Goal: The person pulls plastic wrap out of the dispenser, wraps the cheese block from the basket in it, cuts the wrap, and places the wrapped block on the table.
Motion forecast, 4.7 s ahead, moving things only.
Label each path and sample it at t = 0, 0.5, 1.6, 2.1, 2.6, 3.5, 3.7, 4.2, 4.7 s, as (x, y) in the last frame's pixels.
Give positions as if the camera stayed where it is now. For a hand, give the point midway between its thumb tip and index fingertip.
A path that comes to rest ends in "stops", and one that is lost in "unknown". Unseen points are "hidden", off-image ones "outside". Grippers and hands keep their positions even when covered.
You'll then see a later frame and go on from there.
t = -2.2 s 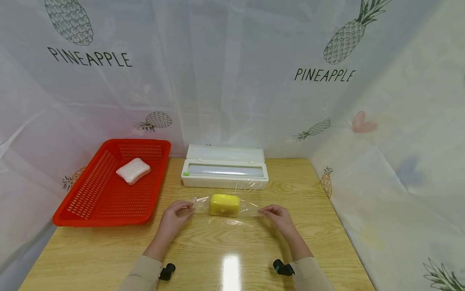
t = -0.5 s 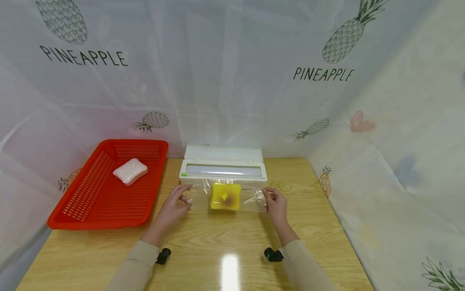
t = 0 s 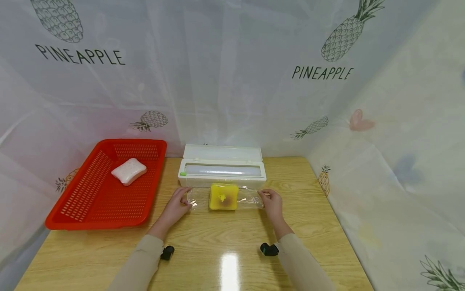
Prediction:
left hand: (191, 199) (192, 195) (194, 195) (192, 195) (181, 184) (182, 176) stops
right hand: (260, 193) (256, 194) (257, 193) (256, 194) (255, 195) (260, 191) (252, 184) (219, 180) (195, 176)

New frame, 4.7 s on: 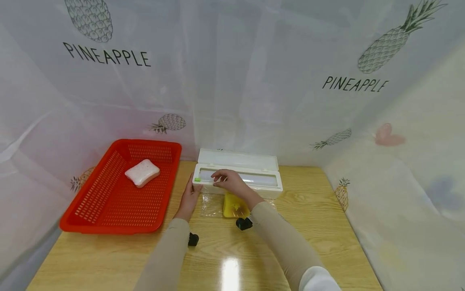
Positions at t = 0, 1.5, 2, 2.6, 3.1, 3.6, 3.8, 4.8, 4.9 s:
green slide cutter: (198, 179) (200, 179) (203, 180) (223, 181) (242, 183) (262, 184) (264, 185) hidden hidden
right hand: (212, 183) (199, 181) (202, 182) (222, 184) (242, 185) (262, 187) (264, 188) (264, 185) (264, 183)

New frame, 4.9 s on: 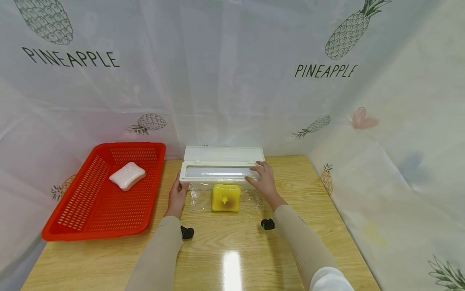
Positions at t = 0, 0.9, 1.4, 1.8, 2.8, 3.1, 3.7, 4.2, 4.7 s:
right hand: (249, 176) (262, 172) (264, 174) (265, 174) (266, 171) (245, 174) (224, 190) (220, 192) (222, 198)

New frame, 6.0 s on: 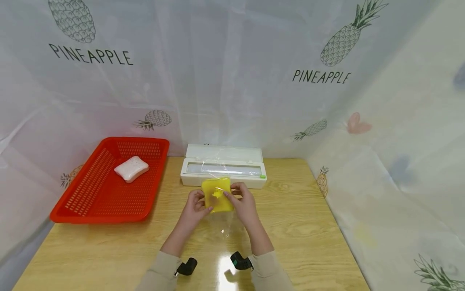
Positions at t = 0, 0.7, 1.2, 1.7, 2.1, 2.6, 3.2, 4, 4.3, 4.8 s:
yellow cheese block: (217, 195) (210, 183) (209, 186) (216, 201) (218, 210) stops
clear plastic wrap sheet: (219, 200) (210, 187) (210, 192) (216, 208) (218, 216) (219, 217) (219, 217) (219, 206) stops
left hand: (207, 204) (200, 192) (199, 195) (205, 207) (209, 215) (204, 226) (206, 249) (206, 208) (206, 204) (207, 209)
right hand: (228, 191) (231, 200) (229, 219) (231, 241) (229, 251) (228, 258) (232, 253) (230, 210) (229, 205) (230, 210)

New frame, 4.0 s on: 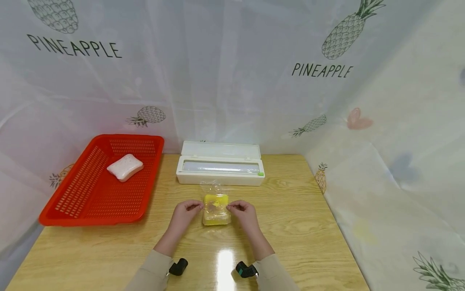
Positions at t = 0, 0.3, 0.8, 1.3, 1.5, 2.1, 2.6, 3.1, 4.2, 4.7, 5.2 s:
yellow cheese block: (216, 209) (216, 207) (216, 209) (217, 211) (217, 211) (217, 211) (216, 207) (211, 201) (210, 204) (218, 213) (222, 208)
clear plastic wrap sheet: (216, 205) (215, 203) (215, 205) (216, 207) (217, 207) (217, 207) (216, 204) (213, 200) (213, 210) (219, 221) (223, 215)
left hand: (203, 208) (203, 203) (204, 208) (209, 212) (210, 212) (211, 218) (206, 214) (202, 207) (198, 195) (210, 198) (204, 214)
right hand: (228, 210) (227, 204) (227, 209) (225, 212) (225, 213) (220, 220) (220, 216) (215, 221) (232, 216) (231, 216) (234, 211)

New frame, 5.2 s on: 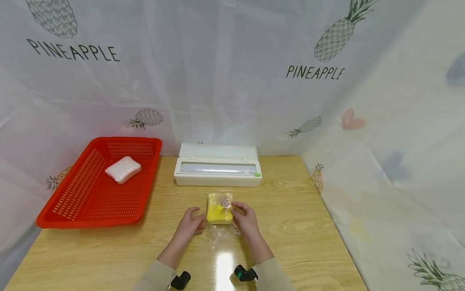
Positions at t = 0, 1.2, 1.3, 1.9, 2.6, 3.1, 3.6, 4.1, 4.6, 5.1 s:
clear plastic wrap sheet: (221, 215) (223, 214) (223, 215) (224, 217) (223, 211) (224, 204) (224, 200) (224, 200) (224, 208) (222, 208)
left hand: (202, 215) (213, 242) (213, 243) (210, 246) (212, 234) (216, 211) (219, 203) (219, 205) (218, 197) (222, 200)
right hand: (232, 211) (238, 231) (238, 234) (235, 247) (235, 233) (234, 212) (234, 203) (229, 206) (228, 203) (231, 196)

